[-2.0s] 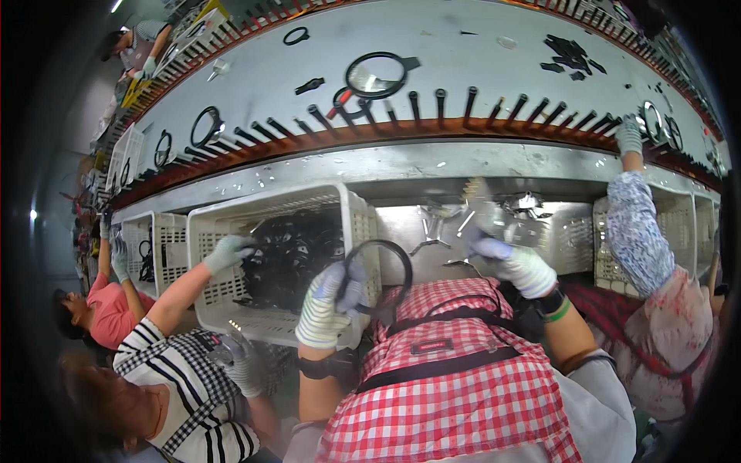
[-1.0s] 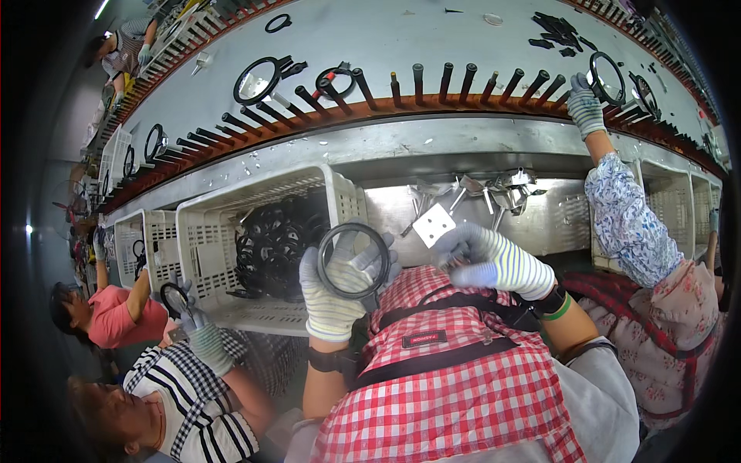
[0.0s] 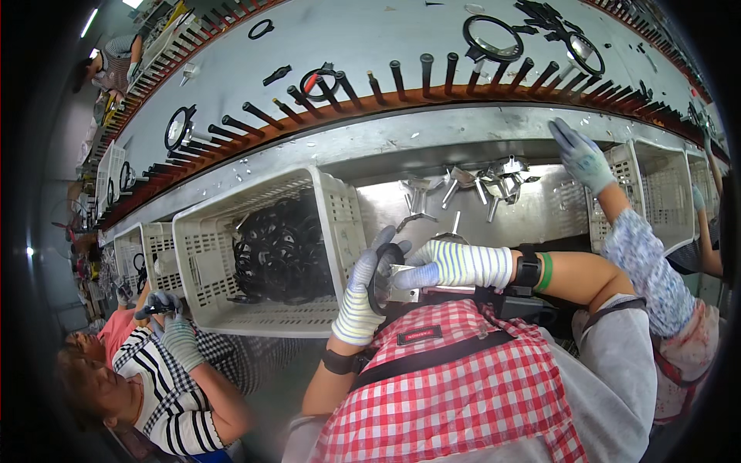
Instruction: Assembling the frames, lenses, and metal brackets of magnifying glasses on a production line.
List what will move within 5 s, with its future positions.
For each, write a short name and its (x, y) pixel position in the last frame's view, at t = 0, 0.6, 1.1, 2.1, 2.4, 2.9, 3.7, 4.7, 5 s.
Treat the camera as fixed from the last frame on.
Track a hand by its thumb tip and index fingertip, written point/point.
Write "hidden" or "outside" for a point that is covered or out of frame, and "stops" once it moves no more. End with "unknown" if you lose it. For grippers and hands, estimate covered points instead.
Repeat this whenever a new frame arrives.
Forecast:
black magnifier ring frame: (383, 278) (391, 273) (446, 201) (608, 60) (563, 46) (180, 134) stops
toothed metal bracket: (415, 286) (426, 275) (427, 232) (595, 66) (552, 50) (499, 44) stops
black magnifier ring frame: hidden hidden hidden hidden (284, 203) (387, 232) (383, 266) (350, 304) (356, 317)
black magnifier ring frame: hidden hidden hidden hidden (273, 215) (353, 230) (353, 263) (341, 309) (348, 321)
left hand: (367, 253)/(389, 233) (379, 245)/(398, 231) (261, 230)/(282, 211) (316, 236)/(306, 239) (295, 230)/(301, 231) (343, 250)/(361, 247) (394, 313)/(401, 315) (320, 321)/(355, 280) (334, 340)/(349, 283)
right hand: (398, 282)/(409, 291) (401, 269)/(404, 284) (474, 238)/(457, 246) (579, 61)/(578, 71) (543, 64)/(546, 62) (411, 215)/(408, 211) (386, 261)/(373, 231) (410, 200)/(408, 184) (410, 186)/(408, 183)

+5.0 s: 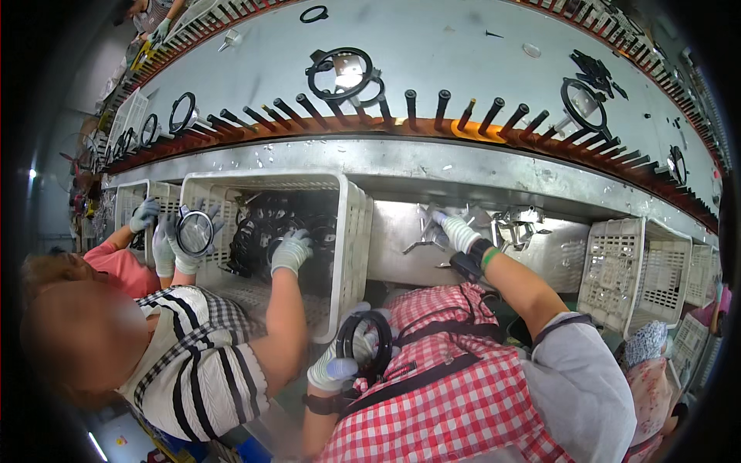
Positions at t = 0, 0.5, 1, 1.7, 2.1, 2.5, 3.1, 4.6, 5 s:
black magnifier ring frame: (369, 344) (347, 297) (380, 290) (406, 290) (332, 380) (285, 381) (640, 254) (299, 135) (299, 135)
black magnifier ring frame: (360, 346) (342, 300) (370, 293) (386, 291) (389, 339) (351, 345) (355, 315) (372, 312) (404, 302)
toothed metal bracket: (440, 225) (444, 279) (428, 309) (434, 306) (405, 359) (377, 365) (626, 228) hidden hidden
toothed metal bracket: hidden hidden hidden hidden hidden hidden hidden (461, 311) (445, 329)
left hand: (346, 365)/(365, 305) (303, 300)/(347, 260) (352, 316)/(364, 245) (407, 329)/(386, 246) (417, 369)/(403, 294) (377, 368)/(343, 301) (322, 334)/(358, 264) (329, 297)/(379, 272) (366, 288)/(416, 257)
right hand: (432, 213)/(430, 209) (486, 291)/(463, 289) (461, 312)/(441, 319) (414, 299)/(415, 311) (407, 333)/(411, 348) (433, 355)/(433, 357) (588, 210)/(589, 198) (474, 337)/(466, 326) (467, 362)/(449, 345)

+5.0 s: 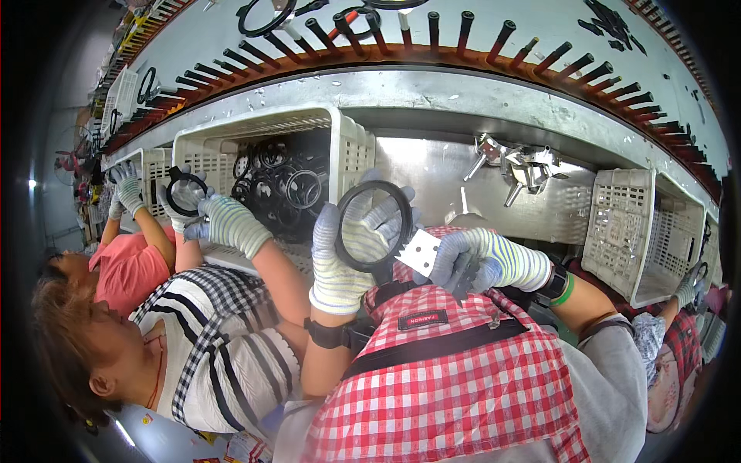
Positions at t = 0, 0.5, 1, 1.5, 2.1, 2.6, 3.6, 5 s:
black magnifier ring frame: (373, 226) (366, 233) (383, 249) (352, 264) (421, 240) (499, 221) (474, 195) outside
toothed metal bracket: (428, 256) (398, 255) (407, 264) (375, 270) (439, 252) (510, 236) (485, 206) outside
left hand: (320, 204)/(383, 179) (337, 212)/(383, 189) (369, 217)/(402, 206) (352, 222)/(384, 212) (423, 283)/(407, 206) (458, 272)/(438, 208) (436, 246)/(412, 182) (392, 273)/(390, 229)
right hand: (463, 294)/(439, 278) (445, 273)/(431, 273) (392, 260)/(406, 279) (371, 253)/(388, 279) (412, 253)/(413, 266) (437, 249)/(449, 272) (464, 244)/(453, 236) (476, 211)/(473, 203)

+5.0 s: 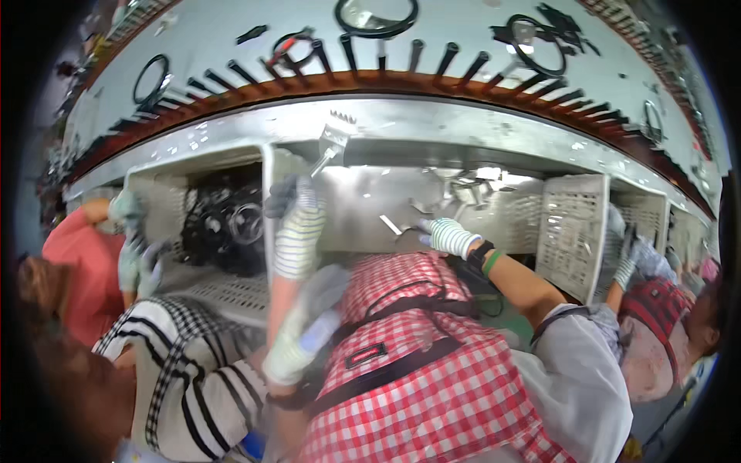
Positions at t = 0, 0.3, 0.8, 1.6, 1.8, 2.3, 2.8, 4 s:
black magnifier ring frame: hidden hidden (265, 212) (239, 183) (329, 236) (361, 272) (313, 266) (338, 295)
toothed metal bracket: (405, 229) (411, 228) (443, 225) (459, 259) (464, 253) (386, 207) (388, 212) (383, 307)
left hand: (338, 315)/(335, 269) (305, 283)/(313, 257) (248, 216)/(250, 211) (222, 208)/(215, 185) (285, 240)/(274, 202) (327, 254)/(333, 227) (259, 260)/(306, 208) (303, 274)/(346, 252)
right hand: (428, 236)/(424, 227) (414, 238)/(410, 235) (437, 226)/(435, 221) (461, 257)/(450, 256) (463, 271)/(454, 256) (383, 249)/(382, 213) (380, 264)/(374, 226) (385, 313)/(371, 311)

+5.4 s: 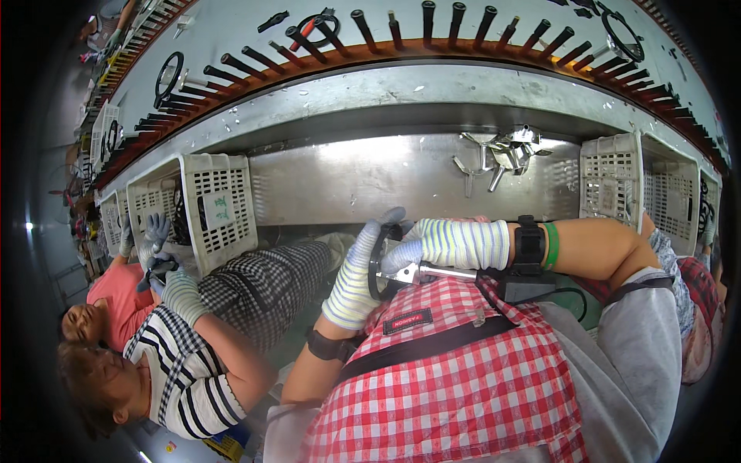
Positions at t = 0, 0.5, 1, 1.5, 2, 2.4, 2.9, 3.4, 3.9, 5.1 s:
black magnifier ring frame: (383, 262) (358, 234) (667, 71) (607, 32) outside stops
toothed metal bracket: (408, 269) (377, 235) (652, 66) (601, 32) outside stops
toothed metal bracket: hidden hidden hidden hidden (545, 137) (488, 136) (441, 156) (396, 151) (396, 160) (388, 160)
left hand: (369, 221)/(402, 213) (352, 214)/(356, 180) (338, 252)/(344, 208) (376, 243)/(375, 200) (409, 226)/(404, 194) (415, 246)/(404, 214) (427, 281)/(416, 248) (371, 334)/(369, 313) (221, 290)/(235, 267) (220, 213)/(211, 203)
right hand: (388, 269)/(398, 278) (429, 243)/(424, 237) (624, 61)/(626, 64) (578, 37)/(577, 36) (547, 140)/(561, 133) (481, 154)/(505, 146) (434, 190)/(435, 178) (415, 182)/(400, 159) (423, 175)/(413, 162) (395, 160)/(402, 157)

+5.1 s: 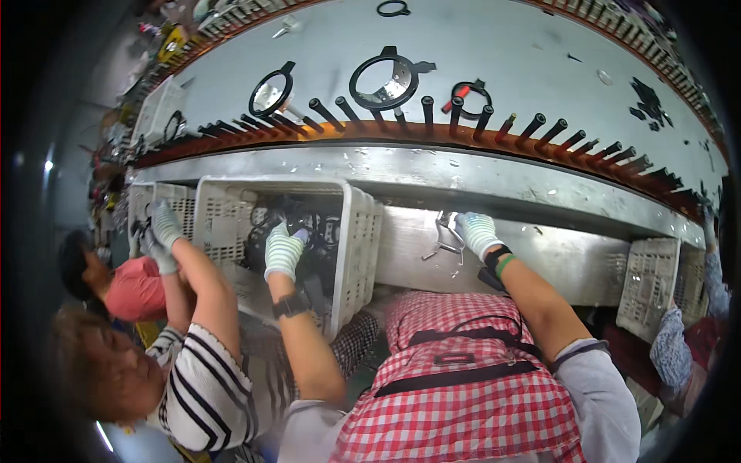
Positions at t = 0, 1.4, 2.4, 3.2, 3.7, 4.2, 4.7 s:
toothed metal bracket: (449, 223) (525, 220) (491, 256) (464, 317) (453, 308) (449, 289) (460, 280)
black magnifier ring frame: hidden (480, 247) (434, 281) (425, 315) (419, 306) (437, 282) (450, 272)
bunch of black ring frames: (292, 222) (463, 225) stops
left hand: (297, 233)/(288, 220) (477, 224)/(478, 221) (397, 251)/(445, 246) (413, 285)/(448, 293) (412, 280)/(439, 281) (426, 251)/(451, 257) (444, 250)/(465, 255)
right hand: (457, 225)/(461, 223) (508, 231)/(501, 225) (503, 285)/(492, 251) (493, 344)/(477, 331) (476, 337)/(470, 326) (446, 289)/(457, 286) (453, 284)/(460, 281)

